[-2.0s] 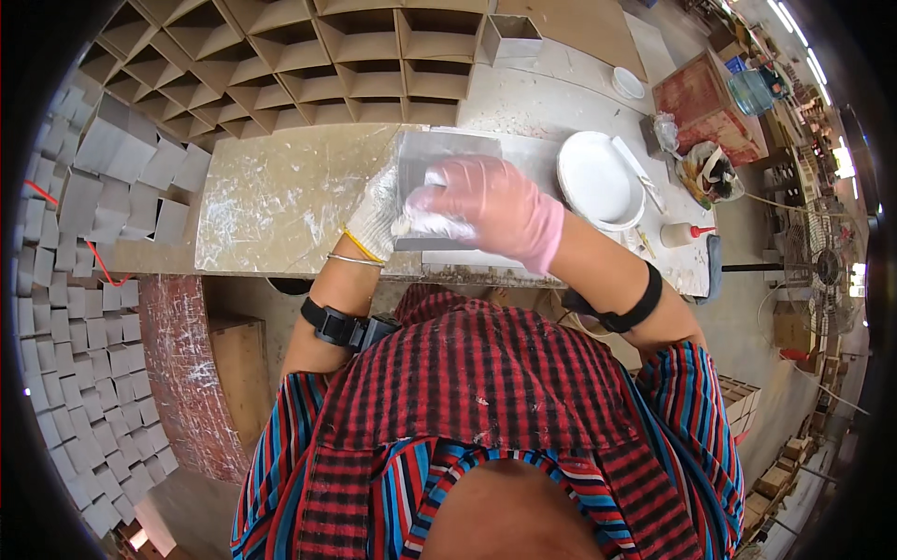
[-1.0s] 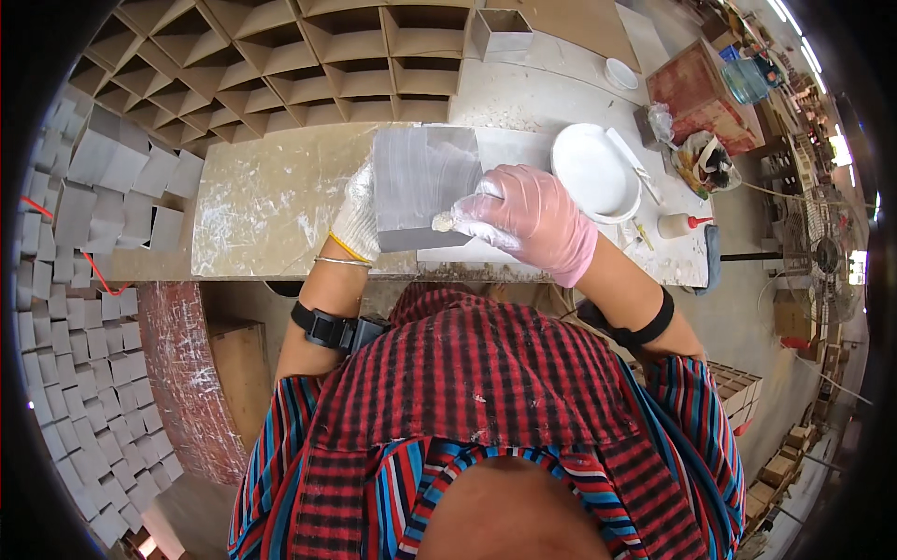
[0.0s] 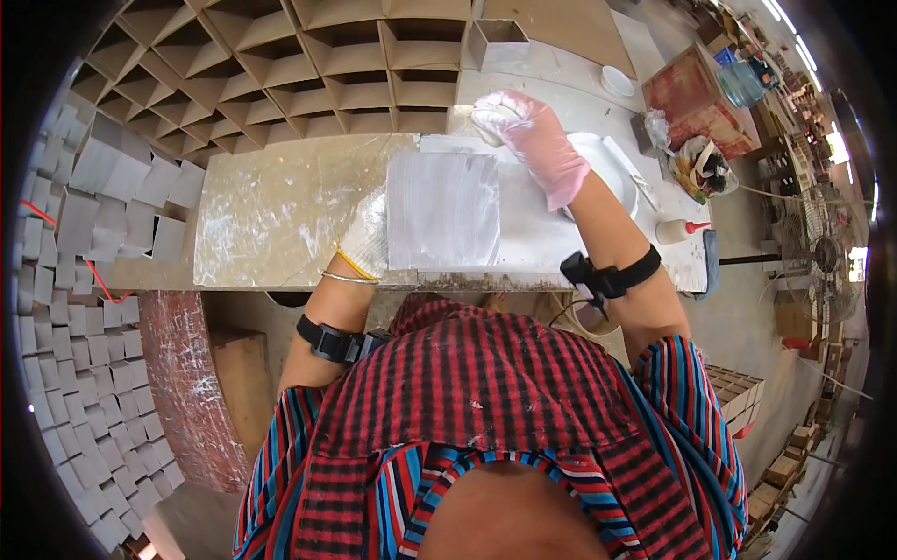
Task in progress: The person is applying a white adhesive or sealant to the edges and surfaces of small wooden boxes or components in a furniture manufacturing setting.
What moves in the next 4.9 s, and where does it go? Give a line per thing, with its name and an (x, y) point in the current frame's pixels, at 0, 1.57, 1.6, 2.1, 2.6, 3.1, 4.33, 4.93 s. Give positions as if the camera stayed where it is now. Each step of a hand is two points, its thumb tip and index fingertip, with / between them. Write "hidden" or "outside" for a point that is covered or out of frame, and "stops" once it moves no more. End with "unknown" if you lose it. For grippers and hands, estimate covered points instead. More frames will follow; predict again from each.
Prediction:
small wooden box coated white: (443, 210) (415, 157) (416, 157) (418, 165) (428, 180) (439, 186) (456, 184) (413, 173)
beige applicator pad: (479, 123) (443, 178) (436, 190) (494, 156) (475, 189) (489, 165) (459, 116) (377, 160)
left hand: (399, 184)/(424, 177) (384, 151)/(416, 137) (384, 152)/(416, 137) (378, 155)/(413, 138) (396, 164)/(430, 154) (416, 163)/(450, 155) (435, 168)/(445, 149) (370, 151)/(410, 140)
right hand: (483, 119)/(473, 107) (445, 206)/(448, 189) (442, 212)/(444, 195) (490, 158)/(500, 148) (486, 188)/(485, 165) (500, 164)/(501, 144) (467, 123)/(470, 113) (405, 178)/(402, 151)

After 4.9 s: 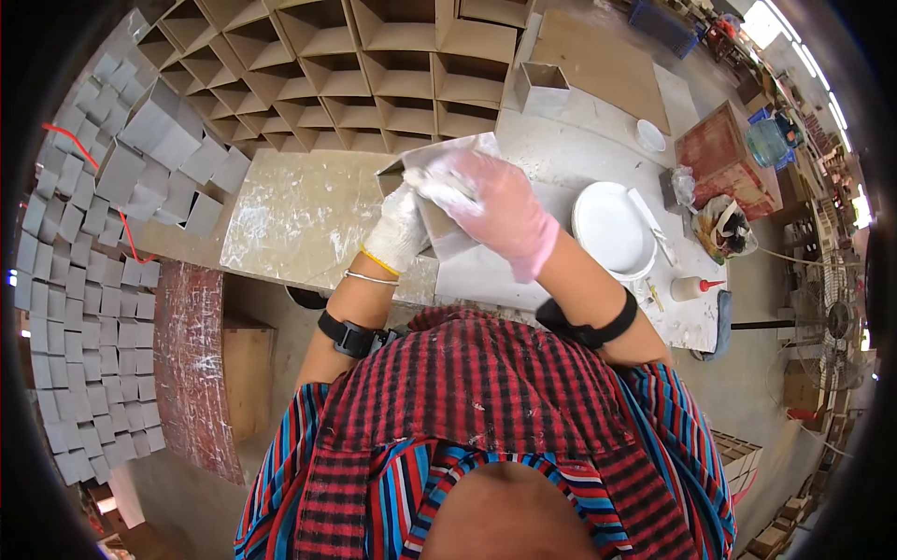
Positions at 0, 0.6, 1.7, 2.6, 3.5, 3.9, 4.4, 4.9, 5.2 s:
small wooden box coated white: (446, 196) (452, 207) (443, 201) (457, 221) (455, 228) (449, 226) (450, 230) (429, 209) (426, 200)
beige applicator pad: (416, 178) hidden (460, 225) (437, 143) (410, 170) (441, 173) (486, 145) (501, 175) (479, 178)
left hand: (411, 169)/(448, 165) (421, 175)/(458, 170) (413, 174)/(441, 170) (424, 205)/(444, 199) (417, 200)/(441, 195) (411, 200)/(436, 194) (406, 204)/(433, 201) (377, 200)/(406, 181) (381, 181)/(412, 167)
right hand: (438, 198)/(439, 173) (420, 192)/(422, 166) (481, 221)/(467, 202) (457, 152)/(460, 127) (434, 178)/(416, 159) (462, 188)/(457, 168) (505, 162)/(491, 142) (509, 170)/(501, 165) (486, 170)/(484, 159)

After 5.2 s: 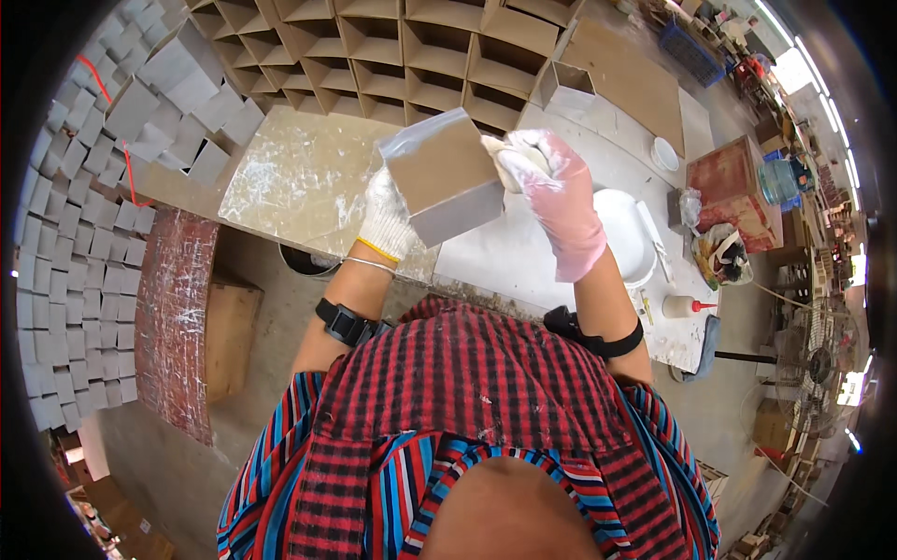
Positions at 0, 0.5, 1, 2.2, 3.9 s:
small wooden box coated white: (442, 176) (436, 161) (436, 144) (460, 172) (445, 176)
beige applicator pad: (502, 160) (472, 156) (441, 181) (488, 120) (447, 143)
left hand: (400, 151)/(432, 142) (399, 143)/(440, 131) (394, 128)/(431, 118) (417, 142)/(451, 137) (408, 148)/(434, 149)
right hand: (510, 153)/(509, 143) (464, 176)/(476, 166) (448, 199)/(452, 183) (494, 133)/(500, 117) (465, 167)/(467, 146)

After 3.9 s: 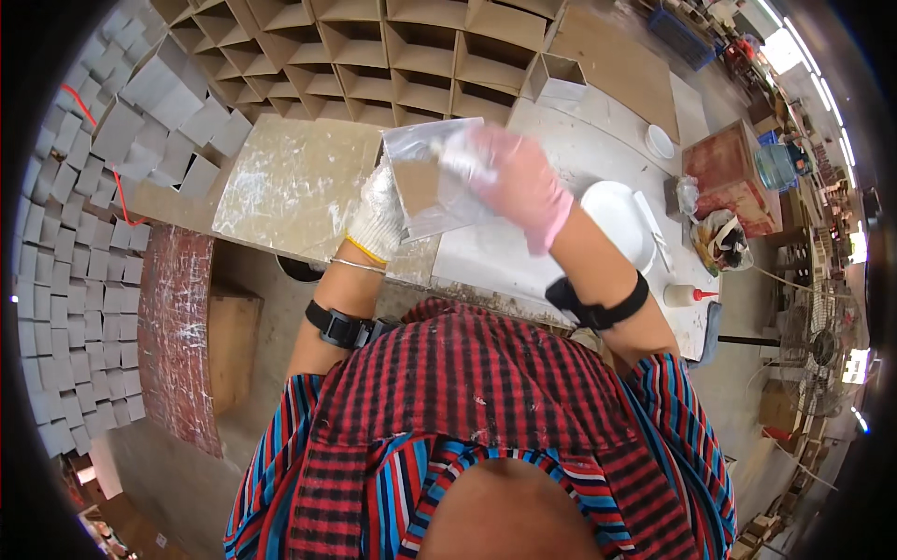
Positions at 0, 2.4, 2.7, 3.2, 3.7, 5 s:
small wooden box coated white: (439, 179) (456, 203) (442, 183) (432, 186) (436, 195) (454, 198)
beige applicator pad: (439, 147) (401, 143) (454, 151) (540, 170) (566, 181) (482, 167)
left hand: (399, 153)/(426, 152) (443, 168)/(461, 160) (418, 160)/(442, 157) (385, 151)/(418, 144) (390, 160)/(424, 153) (410, 157)/(442, 155)
right hand: (459, 170)/(460, 149) (430, 167)/(428, 142) (427, 193)/(420, 177) (555, 152)/(528, 144) (565, 163)/(555, 162) (497, 180)/(500, 158)

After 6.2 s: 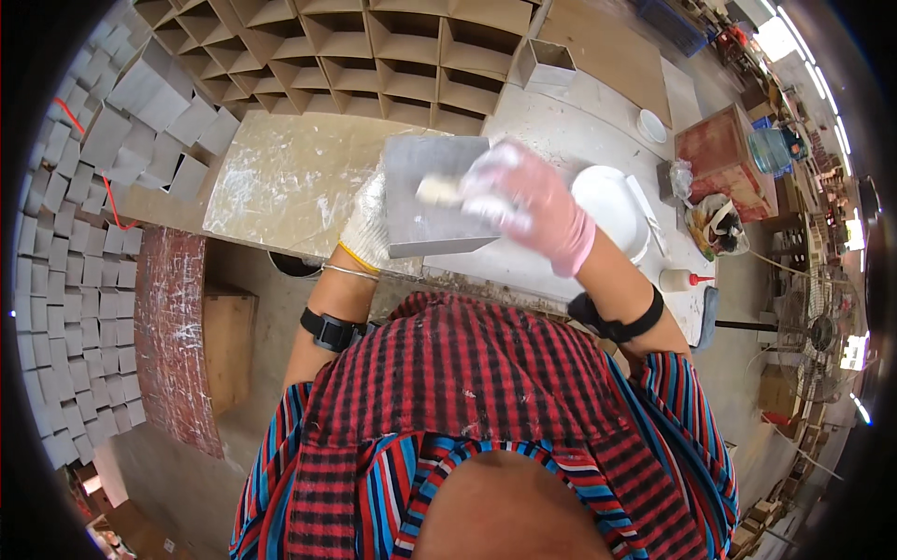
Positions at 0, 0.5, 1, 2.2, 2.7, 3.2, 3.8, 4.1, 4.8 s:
small wooden box coated white: (439, 196) (447, 191) (450, 213) (387, 206) (380, 218) (396, 192) (398, 174) (404, 158) (408, 167)
beige applicator pad: (442, 190) (401, 224) (383, 162) (528, 216) (514, 226) stops
white rag: (489, 171) (489, 171) (489, 171) (489, 171) (488, 158) (441, 196) (453, 189) (484, 146) (538, 134)
left hand: (394, 154)/(435, 148) (408, 167)/(436, 160) (405, 174)/(435, 168) (332, 173)/(368, 166) (320, 193)/(360, 187) (346, 161)/(387, 153) (341, 141)/(384, 131) (335, 132)/(382, 120) (345, 136)/(387, 122)
right hand: (481, 190)/(473, 174) (454, 212)/(426, 190) (436, 167)/(413, 135) (509, 209)/(524, 190) (479, 169)/(481, 154) (443, 210)/(421, 187) (465, 187)/(445, 172) (478, 154)/(470, 137) (535, 104)/(514, 96)

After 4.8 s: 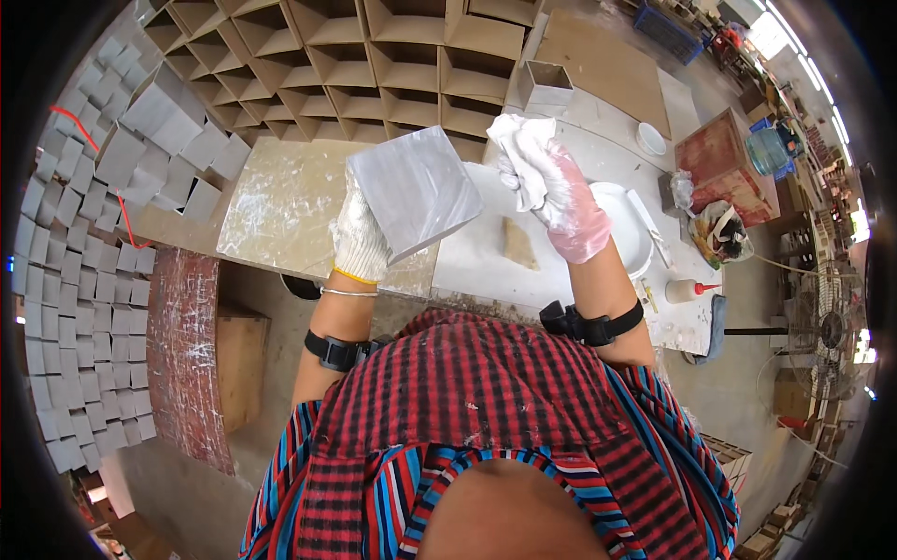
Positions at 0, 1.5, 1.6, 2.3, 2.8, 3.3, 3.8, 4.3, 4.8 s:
small wooden box coated white: (413, 193) (451, 220) (441, 218) (422, 214) (428, 214) (436, 217) (441, 218) (448, 218) (452, 225)
white rag: (523, 158) (436, 131) (475, 119) (531, 186) (510, 162) (459, 207) (478, 202) (465, 204) (455, 163)
left hand: (353, 165)/(392, 151) (400, 184)/(429, 181) (393, 180)/(424, 176) (366, 179)/(401, 175) (375, 176)/(409, 172) (386, 184)/(424, 176) (389, 175)/(428, 175) (391, 178)/(432, 176) (403, 190)/(437, 185)
right hand: (527, 128)/(508, 122) (434, 137)/(431, 123) (456, 120)/(450, 120) (524, 156)/(523, 160) (536, 136)/(525, 123) (477, 210)/(465, 183) (487, 201)/(484, 173) (468, 204)/(463, 177) (455, 174)/(451, 150)

